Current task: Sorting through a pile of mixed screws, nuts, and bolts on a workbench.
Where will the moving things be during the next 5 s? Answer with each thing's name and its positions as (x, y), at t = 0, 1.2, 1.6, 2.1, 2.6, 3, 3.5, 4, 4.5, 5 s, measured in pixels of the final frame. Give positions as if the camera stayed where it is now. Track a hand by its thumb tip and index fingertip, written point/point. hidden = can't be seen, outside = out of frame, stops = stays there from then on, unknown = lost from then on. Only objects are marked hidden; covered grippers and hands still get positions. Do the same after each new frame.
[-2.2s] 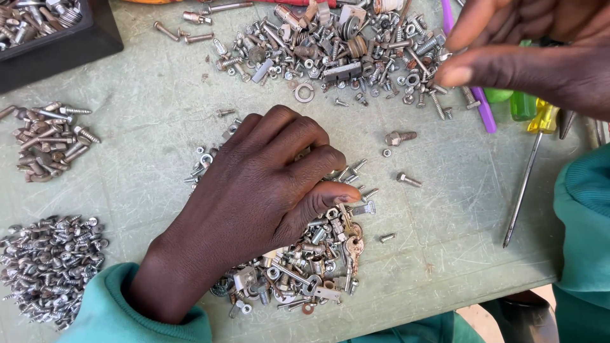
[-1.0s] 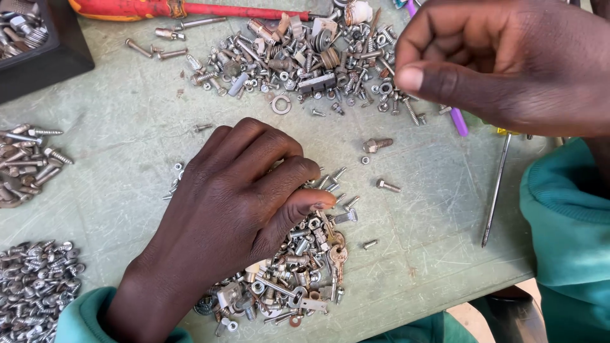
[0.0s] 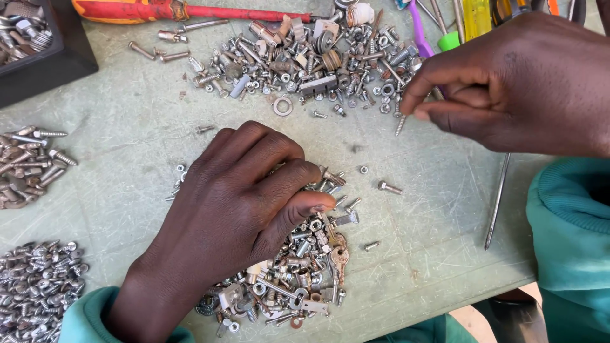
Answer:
handful of small silver screws: hidden (467, 38) hidden hidden hidden hidden hidden hidden (418, 93) hidden
short steel bolt: hidden hidden hidden hidden hidden hidden (371, 147) (364, 161) stops
right hand: (425, 110)/(407, 113) (499, 26)/(465, 42) (418, 39)/(428, 52) (410, 93)/(395, 87) (410, 123)/(385, 125) (407, 113)/(388, 113) (396, 131)/(370, 134) (383, 145)/(374, 126) (433, 82)/(416, 89) (366, 139)/(358, 130)

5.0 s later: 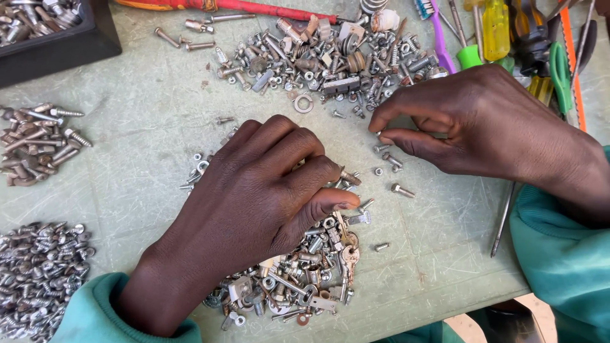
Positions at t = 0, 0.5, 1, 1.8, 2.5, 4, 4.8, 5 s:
long pointed silver screw: (420, 127) (420, 127) (420, 127) (420, 127) (420, 127) (366, 183) (362, 186) hidden
short steel bolt: (393, 160) (393, 160) (393, 160) (393, 160) (393, 160) (362, 189) hidden hidden
left hand: (357, 201)/(329, 181) (358, 204)/(321, 181) (360, 205)/(322, 185) (357, 204)/(324, 186) (354, 208)/(321, 190) (354, 212)/(318, 185) stops
right hand: (386, 141)/(379, 131) (408, 174)/(394, 171) (482, 114)/(501, 99) (434, 93)/(423, 100) (408, 111)/(411, 98) (384, 195)/(376, 189) (400, 170)/(387, 154) (383, 209)/(375, 200)

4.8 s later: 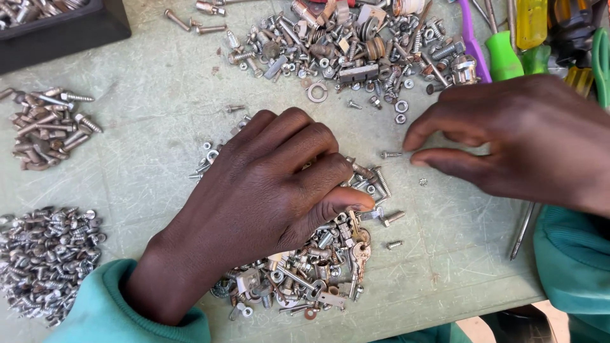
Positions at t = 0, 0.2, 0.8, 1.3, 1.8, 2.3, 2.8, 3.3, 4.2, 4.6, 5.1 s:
left hand: (373, 205)/(331, 177) (375, 208)/(334, 179) (374, 200)/(339, 176) (360, 178)/(348, 154) (343, 174)/(336, 163) (319, 162)/(339, 166) (288, 163)/(325, 138) (303, 107)/(319, 100) (341, 86)/(360, 80) (354, 77)/(366, 74) (373, 116)/(386, 98)
right hand: (421, 164)/(408, 147) (402, 205)/(394, 195) (426, 98)/(403, 63) (422, 121)/(396, 118) (396, 107)/(372, 102) (394, 110)/(389, 110) (378, 139)/(356, 132) (372, 126)/(375, 122) (393, 109)/(384, 89) (394, 74)/(403, 70) (407, 81)/(406, 73)

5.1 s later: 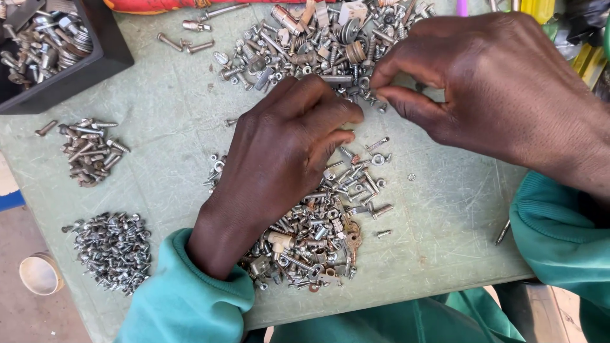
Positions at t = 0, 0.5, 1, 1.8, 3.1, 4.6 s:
left hand: (349, 132)/(357, 117) (349, 111)/(344, 108) (339, 108)/(344, 85) (339, 109)/(347, 98) (297, 111)/(317, 77) (240, 114)/(273, 89)
right hand: (382, 92)/(382, 83) (367, 124)/(397, 94) (385, 53)/(406, 87) (370, 121)/(373, 96) (418, 11)/(412, 63) (315, 112)/(309, 99)

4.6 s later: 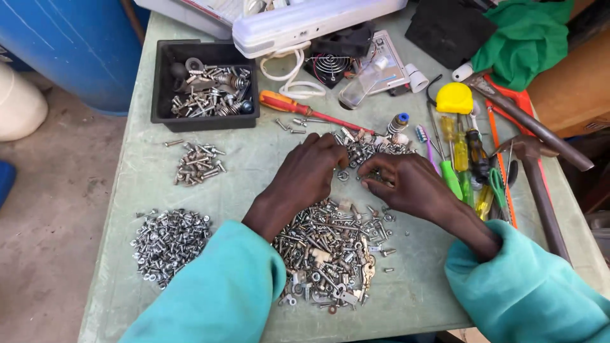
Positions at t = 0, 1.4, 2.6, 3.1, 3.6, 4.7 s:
handful of small silver screws: hidden (389, 169) hidden (403, 168) (402, 155) (369, 178)
left hand: (316, 177)/(342, 169) (364, 153)/(365, 150) (344, 168)/(347, 166) (317, 183)/(332, 169) (349, 149)/(350, 150) (336, 148)/(372, 152)
right hand: (366, 184)/(362, 178) (381, 149)/(371, 163) (391, 145)/(383, 157) (391, 145)/(381, 163) (404, 132)/(388, 147) (396, 151)/(356, 153)

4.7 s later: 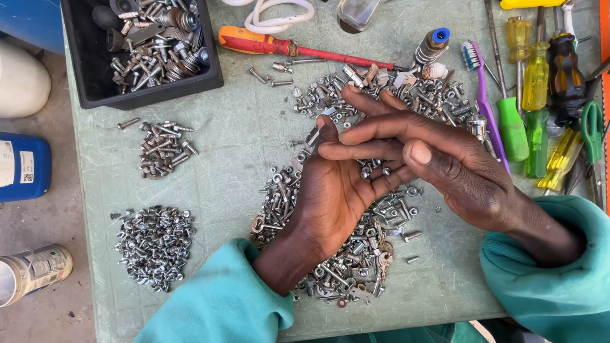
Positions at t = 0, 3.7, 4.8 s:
left hand: (324, 116)/(385, 108) (59, 302)/(102, 235) (352, 305)/(337, 253)

